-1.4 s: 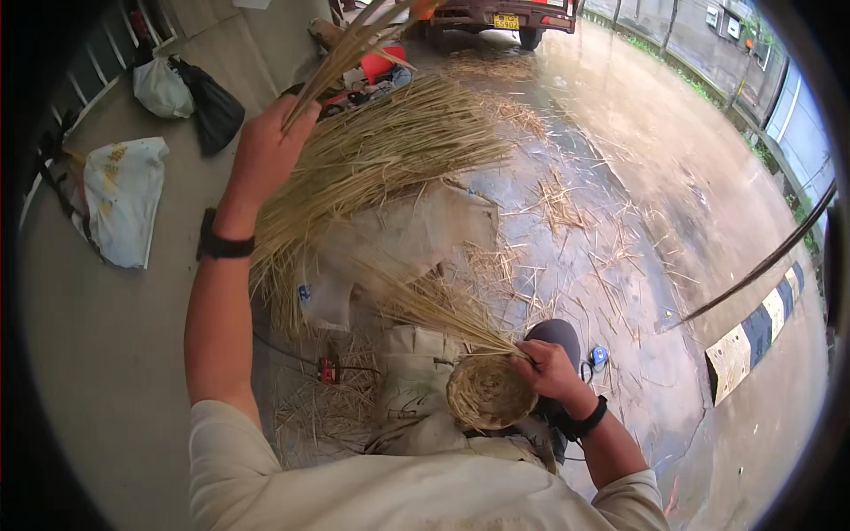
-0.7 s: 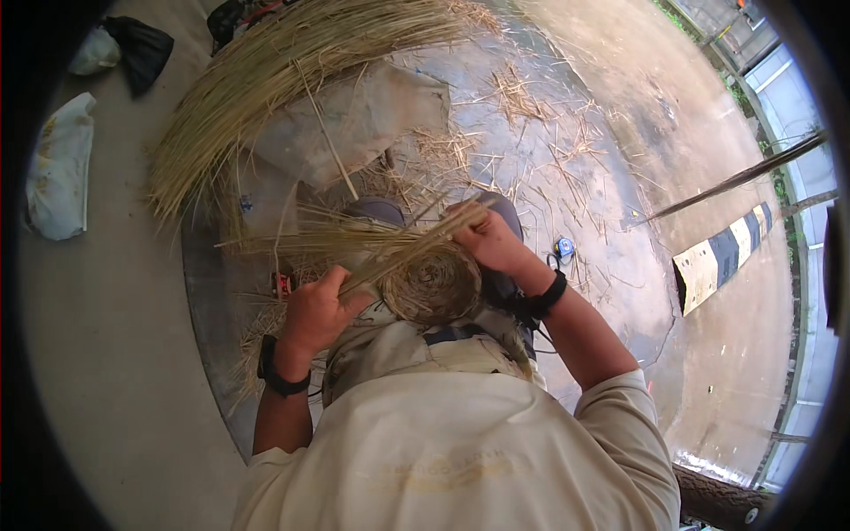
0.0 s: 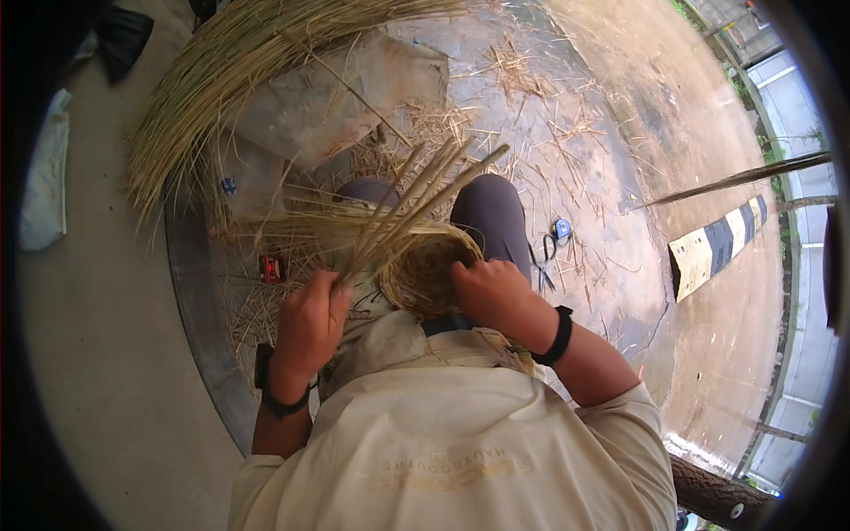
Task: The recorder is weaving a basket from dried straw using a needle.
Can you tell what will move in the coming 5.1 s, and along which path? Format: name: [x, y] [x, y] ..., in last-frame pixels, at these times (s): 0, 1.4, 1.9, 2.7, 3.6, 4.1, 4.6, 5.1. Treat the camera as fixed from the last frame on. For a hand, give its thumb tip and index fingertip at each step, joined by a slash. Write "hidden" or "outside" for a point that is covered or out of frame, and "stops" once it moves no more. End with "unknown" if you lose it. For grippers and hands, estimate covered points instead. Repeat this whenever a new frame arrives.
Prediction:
small bunch of dried straw: [379, 236] [444, 292] [397, 306] [343, 278] [337, 250] [340, 244] [320, 257] [313, 256]
left hand: [350, 289]/[339, 280] [435, 305]/[427, 288] [428, 305]/[422, 294] [352, 275]/[367, 228] [381, 242]/[365, 238] [389, 245]/[380, 232] [353, 281]/[347, 264] [404, 258]/[401, 232]
right hand: [464, 288]/[465, 279] [513, 265]/[503, 219] [447, 310]/[451, 297] [411, 231]/[414, 220] [422, 215]/[430, 217] [416, 227]/[409, 226] [417, 240]/[410, 233] [415, 247]/[413, 226]

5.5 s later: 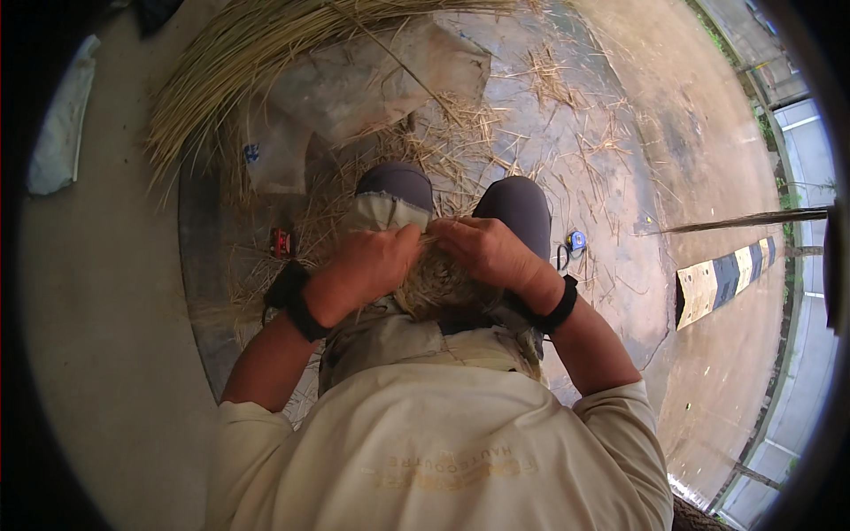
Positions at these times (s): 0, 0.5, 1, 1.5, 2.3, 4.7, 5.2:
round woven straw basket: [441, 271] [447, 268] [397, 288] [402, 288] [405, 294] [428, 245] [434, 234]
long metal needle: hidden hidden hidden [469, 258] [477, 271] [402, 252] [398, 243]
thin sewing thread: hidden [496, 234] [551, 246] [481, 276] [478, 283] hidden hidden
left hand: [418, 252]/[406, 242] [410, 246]/[404, 235] [363, 255]/[349, 248] [370, 255]/[381, 222] [366, 269]/[381, 240] [374, 229]/[369, 221] [379, 232]/[372, 217]
right hand: [443, 249]/[435, 230] [480, 302]/[484, 291] [658, 244]/[653, 225] [481, 278]/[470, 274] [498, 262]/[490, 269] [419, 283]/[420, 271] [410, 267]/[418, 271]

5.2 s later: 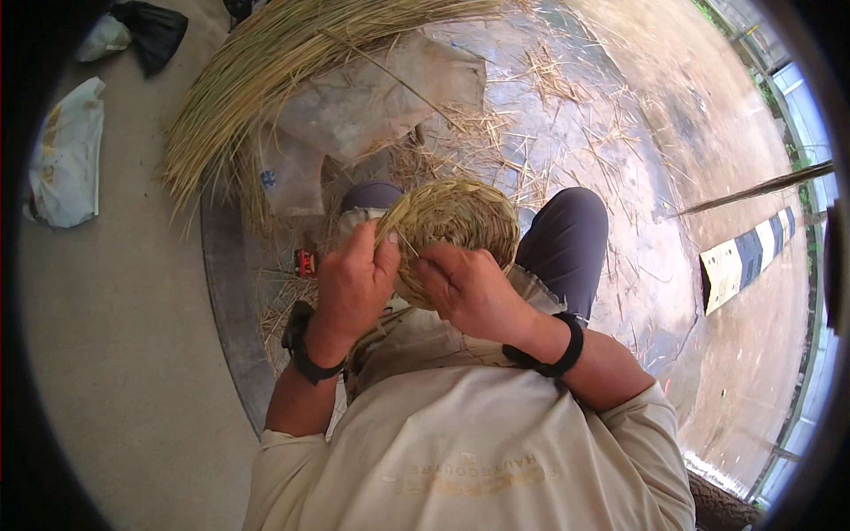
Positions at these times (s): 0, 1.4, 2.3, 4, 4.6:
round woven straw basket: [446, 239] [471, 283] [352, 291] [450, 300] [442, 273]
long metal needle: [410, 250] hidden hidden hidden [392, 376]
thin sewing thread: hidden [470, 140] [556, 222] [527, 179] hidden
left hand: [392, 241]/[384, 227] [430, 259]/[437, 242] [322, 268]/[319, 250] [414, 268]/[419, 243] [409, 263]/[404, 244]
right hand: [423, 271]/[432, 274] [454, 153]/[455, 165] [742, 171]/[737, 154] [540, 164]/[524, 178] [413, 361]/[396, 349]

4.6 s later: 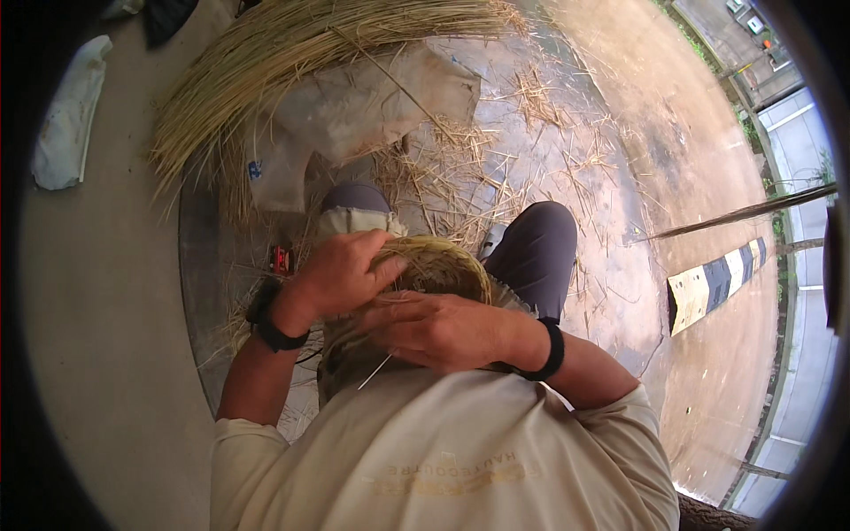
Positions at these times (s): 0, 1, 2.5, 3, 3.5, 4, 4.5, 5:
round woven straw basket: [428, 273] [431, 261] [449, 284] [340, 260] [408, 299] [412, 299] [410, 299] [419, 299]
long metal needle: [376, 370] [408, 261] hidden hidden hidden hidden hidden hidden
thin sewing thread: hidden hidden hidden [558, 223] [411, 223] [434, 229] [456, 234] hidden
left hand: [397, 261]/[392, 242] [378, 240]/[372, 226] [412, 257]/[416, 242] [303, 236]/[302, 215] [369, 258]/[389, 222] [385, 256]/[407, 223] [363, 266]/[370, 243] [384, 260]/[387, 239]
right hand: [398, 356]/[382, 343] [427, 292]/[428, 278] [429, 181]/[430, 184] [686, 186]/[671, 166] [440, 222]/[416, 203] [512, 182]/[487, 205] [487, 196]/[471, 221] [430, 151]/[408, 159]

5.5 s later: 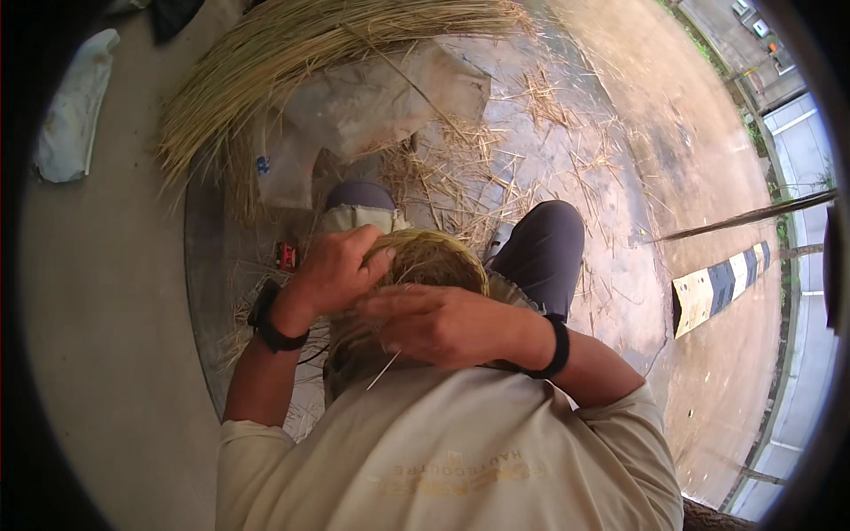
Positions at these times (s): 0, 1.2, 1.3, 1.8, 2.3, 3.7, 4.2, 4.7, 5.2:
round woven straw basket: [425, 268] [430, 253] [435, 253] [425, 240] [439, 264] [456, 252] [466, 254] [465, 267] [464, 273]
long metal needle: [384, 369] [410, 257] [407, 251] [390, 242] [384, 204] [403, 216] [407, 206] [414, 213] [421, 217]
left hand: [386, 255]/[379, 244] [376, 237]/[368, 225] [382, 238]/[373, 227] [373, 227]/[363, 208] [393, 245]/[391, 221] [400, 234]/[396, 210] [412, 240]/[408, 213] [420, 249]/[410, 238] [429, 252]/[416, 244]
right hand: [397, 345]/[380, 332] [425, 280]/[430, 278] [425, 277]/[425, 272] [426, 288]/[417, 285] [442, 266]/[432, 254] [452, 282]/[442, 292] [446, 286]/[435, 274] [436, 279]/[426, 274] [451, 262]/[440, 276]

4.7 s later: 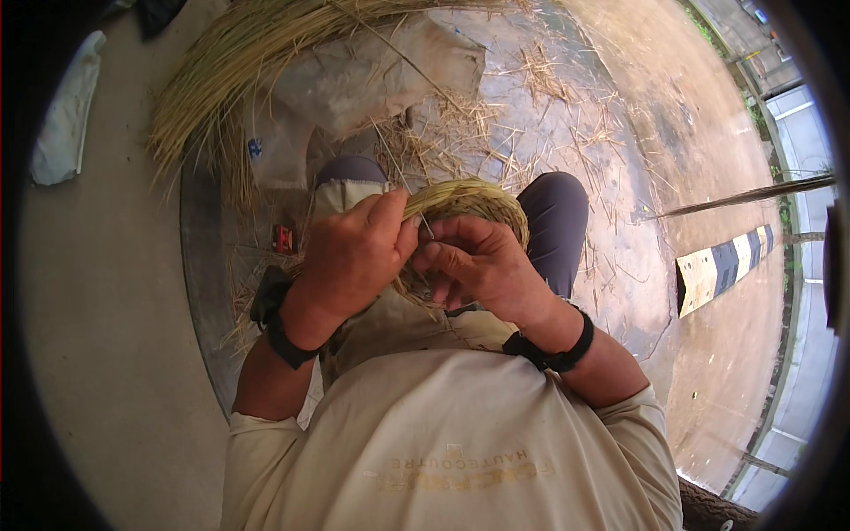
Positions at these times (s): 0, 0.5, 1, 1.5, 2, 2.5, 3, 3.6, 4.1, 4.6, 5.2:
round woven straw basket: [460, 236] [459, 244] [438, 211] [426, 196] [397, 164] [373, 171] [357, 161] [517, 177] [533, 179] stops
long metal needle: [404, 182] [411, 186] [379, 158] [355, 148] hidden hidden hidden [428, 117] [439, 117] stops
thin sewing thread: hidden hidden hidden [461, 231] [532, 238] [554, 231] [549, 243] [520, 225] [494, 216] stops
left hand: [412, 219]/[400, 208] [422, 223]/[407, 215] [390, 191]/[381, 174] [374, 181]/[365, 166] [340, 151]/[334, 142] [320, 158]/[316, 155] [306, 153]/[302, 154] [445, 161]/[438, 129] [464, 170]/[456, 131] [469, 174]/[459, 134] [471, 175]/[461, 136]
right hand: [428, 250]/[418, 246] [445, 233]/[434, 248] [463, 259]/[467, 243] [496, 248]/[486, 253] [620, 257]/[608, 258] [652, 251]/[646, 247] [650, 257]/[643, 258] [527, 243]/[505, 265] [506, 234]/[478, 263] [502, 229]/[479, 255] [507, 229]/[484, 253]

